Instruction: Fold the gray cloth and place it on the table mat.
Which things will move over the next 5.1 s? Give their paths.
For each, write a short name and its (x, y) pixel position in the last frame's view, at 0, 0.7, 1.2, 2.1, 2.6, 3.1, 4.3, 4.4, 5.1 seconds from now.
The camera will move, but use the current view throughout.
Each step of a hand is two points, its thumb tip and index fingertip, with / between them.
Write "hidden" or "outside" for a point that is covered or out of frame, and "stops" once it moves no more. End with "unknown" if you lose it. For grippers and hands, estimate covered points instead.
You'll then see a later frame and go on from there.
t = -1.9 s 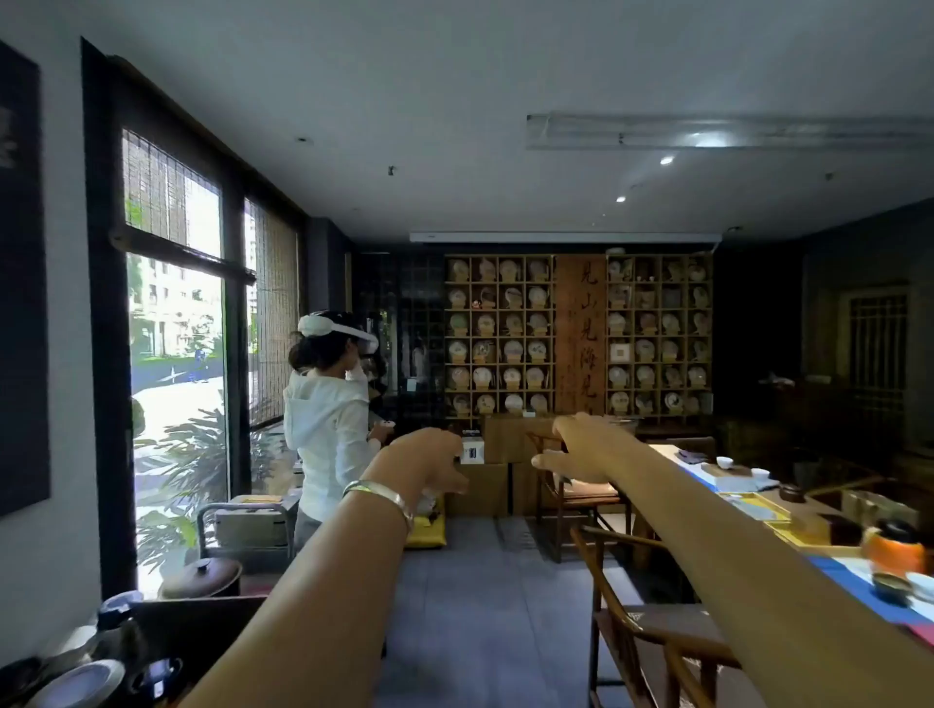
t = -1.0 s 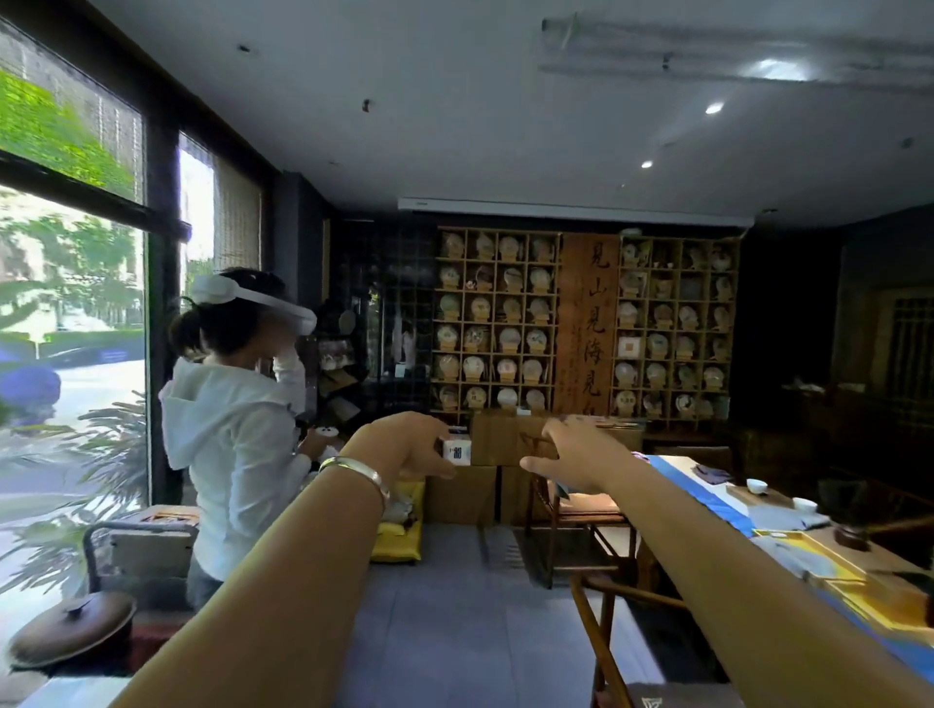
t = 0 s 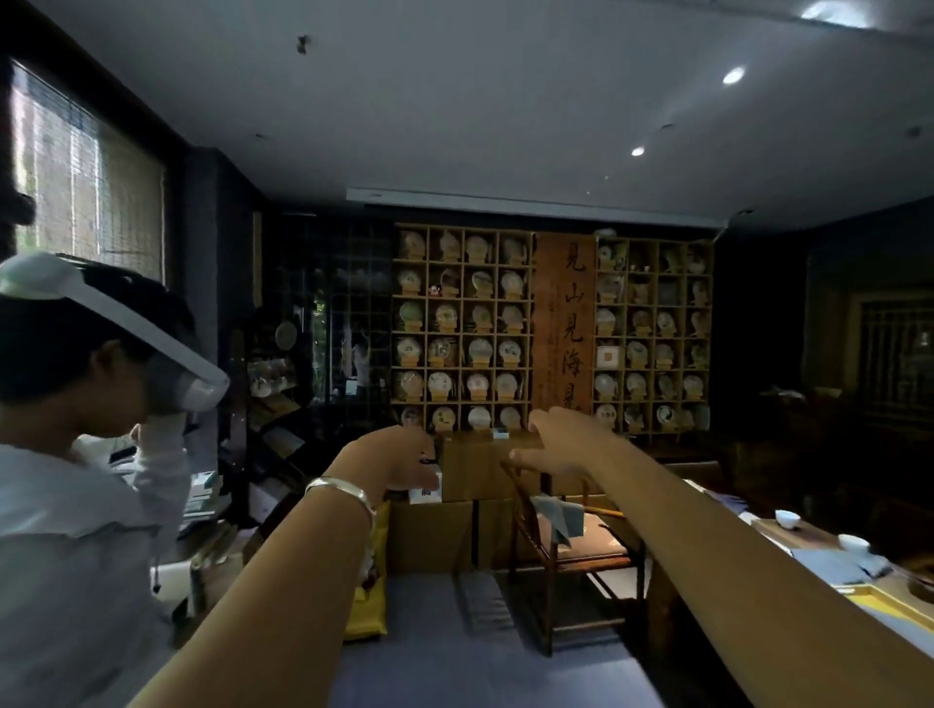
left hand: (439, 478)/(432, 450) (462, 422)/(459, 408) (509, 403)/(507, 396) (617, 399)/(627, 389) (704, 406)/(714, 397) (755, 409)/(764, 403) (820, 516)/(830, 519) (817, 529)/(826, 533) (835, 555)/(839, 554)
right hand: (508, 451)/(527, 423) (497, 414)/(511, 401) (536, 395)/(547, 386) (641, 402)/(657, 396) (723, 399)/(741, 393) (773, 410)/(792, 404) (846, 521)/(866, 526) (844, 536)/(863, 542) (868, 570)/(879, 576)

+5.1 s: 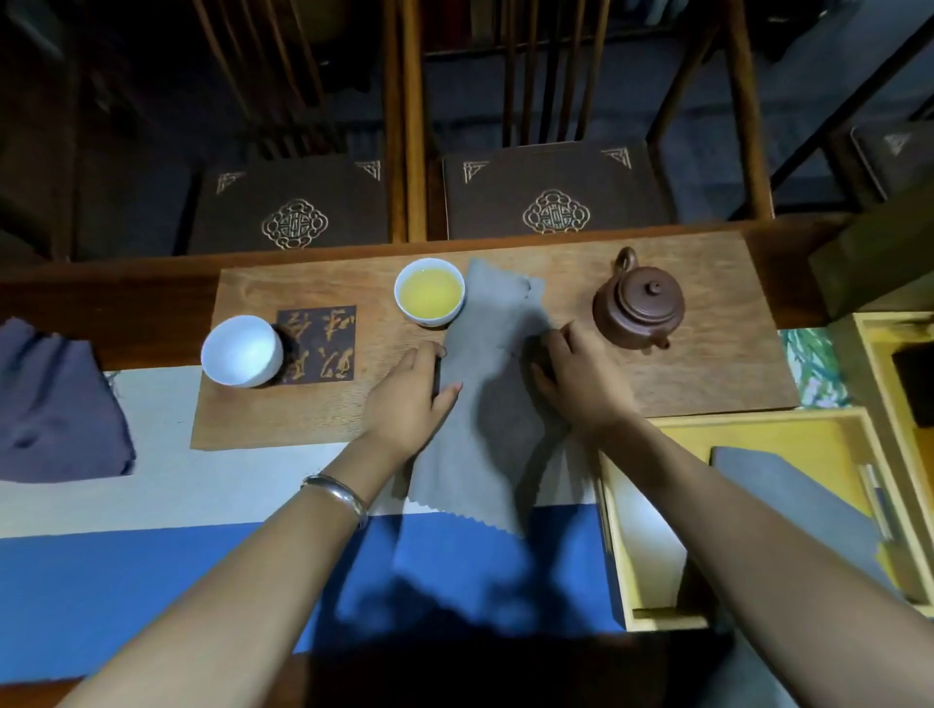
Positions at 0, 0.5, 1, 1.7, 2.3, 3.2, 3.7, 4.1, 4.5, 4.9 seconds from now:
gray cloth with flower print: (489, 397) (487, 406) (487, 468) (439, 597) (449, 584) (419, 624) outside outside outside (408, 705)
left hand: (457, 381)/(440, 353) (454, 392)/(437, 389) (455, 506)/(438, 508) (368, 620)/(365, 617) (395, 491)/(401, 480) (333, 513)/(298, 546) (30, 546)/(75, 599) outside outside (261, 701)/(261, 682)
right hand: (537, 363)/(550, 350) (552, 373)/(557, 373) (545, 457)/(556, 466) (471, 630)/(507, 588) (472, 609)/(487, 585) (505, 615)/(503, 598) (628, 680)/outside outside outside outside

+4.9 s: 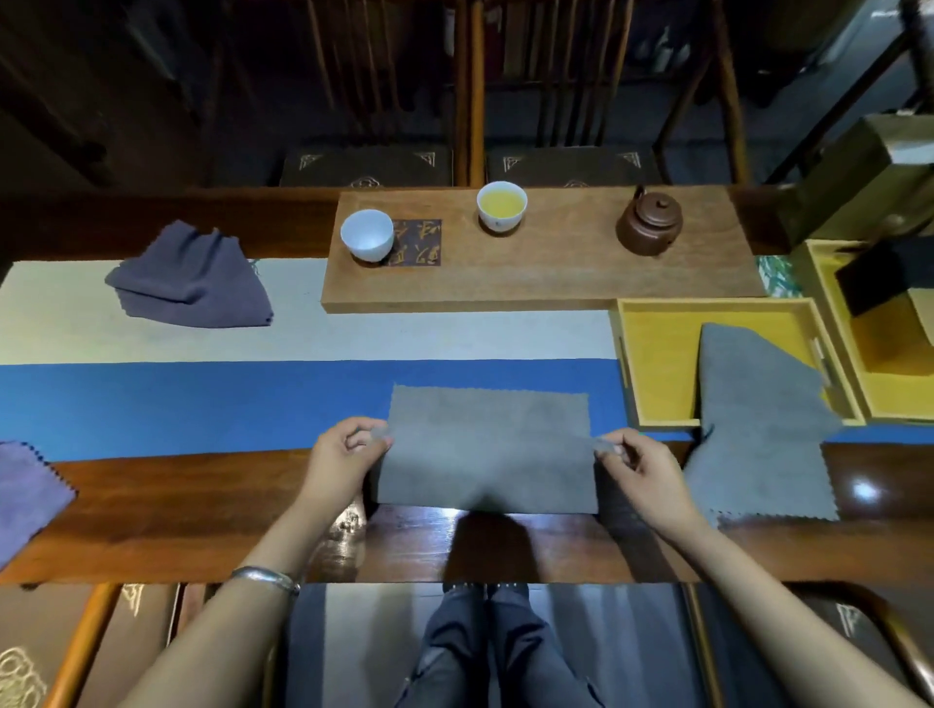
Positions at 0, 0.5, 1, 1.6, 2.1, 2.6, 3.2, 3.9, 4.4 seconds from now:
gray cloth with flower print: (489, 450) (488, 440) (486, 440) (487, 438) (482, 444) (486, 431) stops
left hand: (387, 442)/(386, 433) (399, 389)/(392, 400) (380, 453)/(373, 443) (385, 490)/(390, 476) (373, 472)/(374, 471) (392, 400)/(388, 408) (382, 402)/(376, 415) (413, 421)/(401, 422) (471, 432)/(442, 427)
right hand: (599, 451)/(596, 458) (586, 402)/(588, 417) (590, 484)/(598, 472) (586, 492)/(585, 480) (587, 478)/(588, 483) (583, 411)/(587, 423) (586, 418)/(595, 426) (543, 446)/(552, 433) (543, 447)/(553, 433)

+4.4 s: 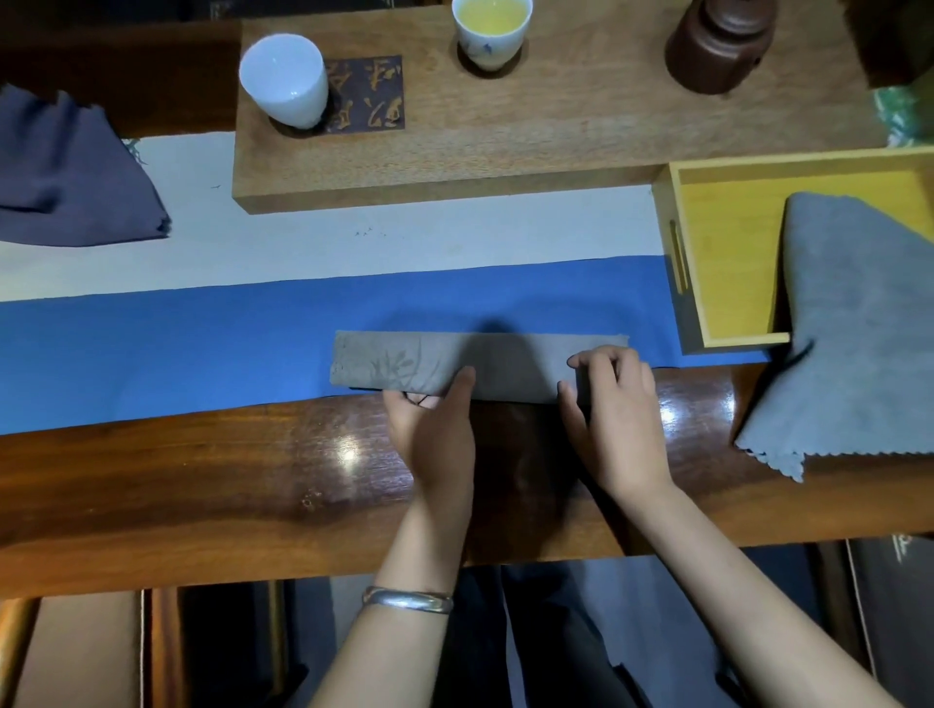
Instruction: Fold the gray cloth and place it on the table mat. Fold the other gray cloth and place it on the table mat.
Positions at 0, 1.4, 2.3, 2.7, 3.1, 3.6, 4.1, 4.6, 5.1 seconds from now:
gray cloth with flower print: (479, 365) (564, 382) (570, 271) (592, 215) (589, 211) (592, 210) stops
plain gray cloth: (854, 336) (854, 336) (854, 336) (854, 336) (854, 336) (854, 336) (854, 336) (820, 357) (843, 344)
left hand: (465, 371)/(425, 366) (529, 398)/(517, 403) (535, 260)/(510, 231) (548, 198)/(536, 204) (554, 200)/(524, 211) (537, 200)/(518, 206) (796, 264)/(784, 241) (868, 253)/(854, 204) (889, 215)/(859, 199)
right hand: (567, 384)/(580, 363) (622, 400)/(633, 416) (633, 278)/(611, 278) (641, 214)/(661, 231) (648, 201)/(669, 207) (683, 204)/(699, 217) outside (921, 370)/outside outside

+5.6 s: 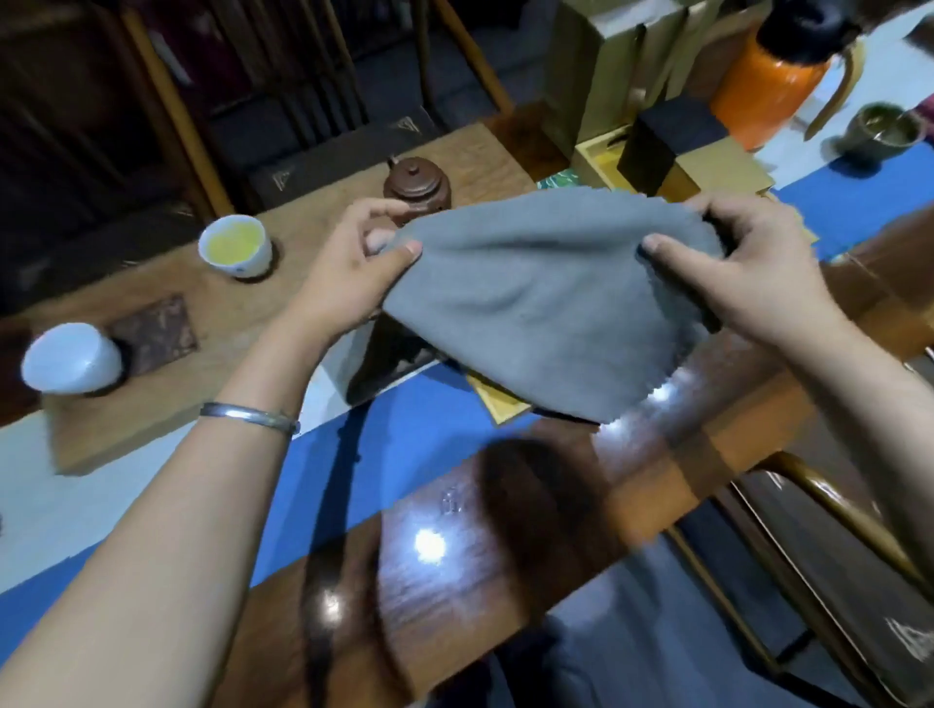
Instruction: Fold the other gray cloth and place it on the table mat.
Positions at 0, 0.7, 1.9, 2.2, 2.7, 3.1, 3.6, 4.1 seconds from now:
plain gray cloth: (547, 296) (251, 612) (349, 559) (345, 563) (345, 564) (345, 563) (331, 610) (334, 572)
left hand: (417, 247)/(407, 218) (142, 653)/(109, 683) (222, 562)/(191, 543) (202, 583)/(180, 566) (244, 693)/(239, 656) (236, 687)/(230, 669) outside (199, 602)/(197, 622)
right hand: (646, 239)/(660, 239) (351, 568)/(365, 551) (423, 466)/(437, 468) (438, 459)/(461, 466) (486, 601)/(477, 572) (480, 587)/(479, 562) (475, 601)/(480, 595) (437, 485)/(453, 490)

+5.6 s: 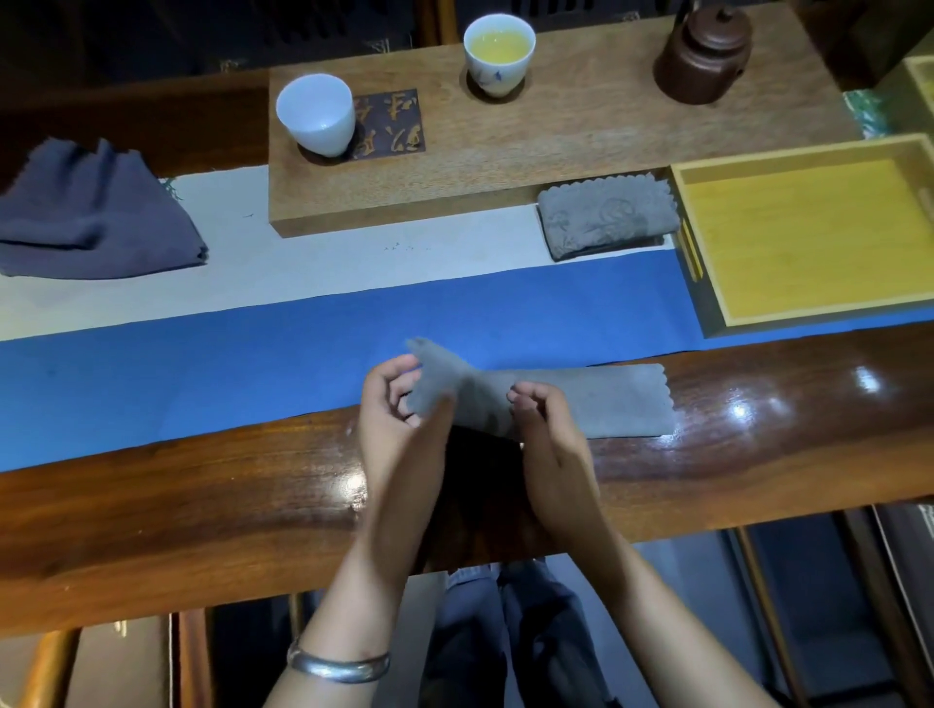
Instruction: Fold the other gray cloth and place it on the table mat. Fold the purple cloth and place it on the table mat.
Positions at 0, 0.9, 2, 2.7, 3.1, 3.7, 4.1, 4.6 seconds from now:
plain gray cloth: (533, 397) (617, 401) (676, 184) (614, 202) (632, 186) (632, 186) hidden hidden
left hand: (450, 391)/(422, 359) (557, 399)/(533, 377) (620, 199)/(596, 215) (567, 209)/(540, 223) (536, 314)/(534, 319) (94, 282)/(78, 275) outside outside
right hand: (519, 401)/(505, 398) (658, 413)/(668, 423) (709, 205)/(708, 208) (659, 205)/(699, 210) (685, 211)/(708, 226) (295, 210)/(322, 178) (22, 189)/(48, 159) (34, 158)/(54, 140)

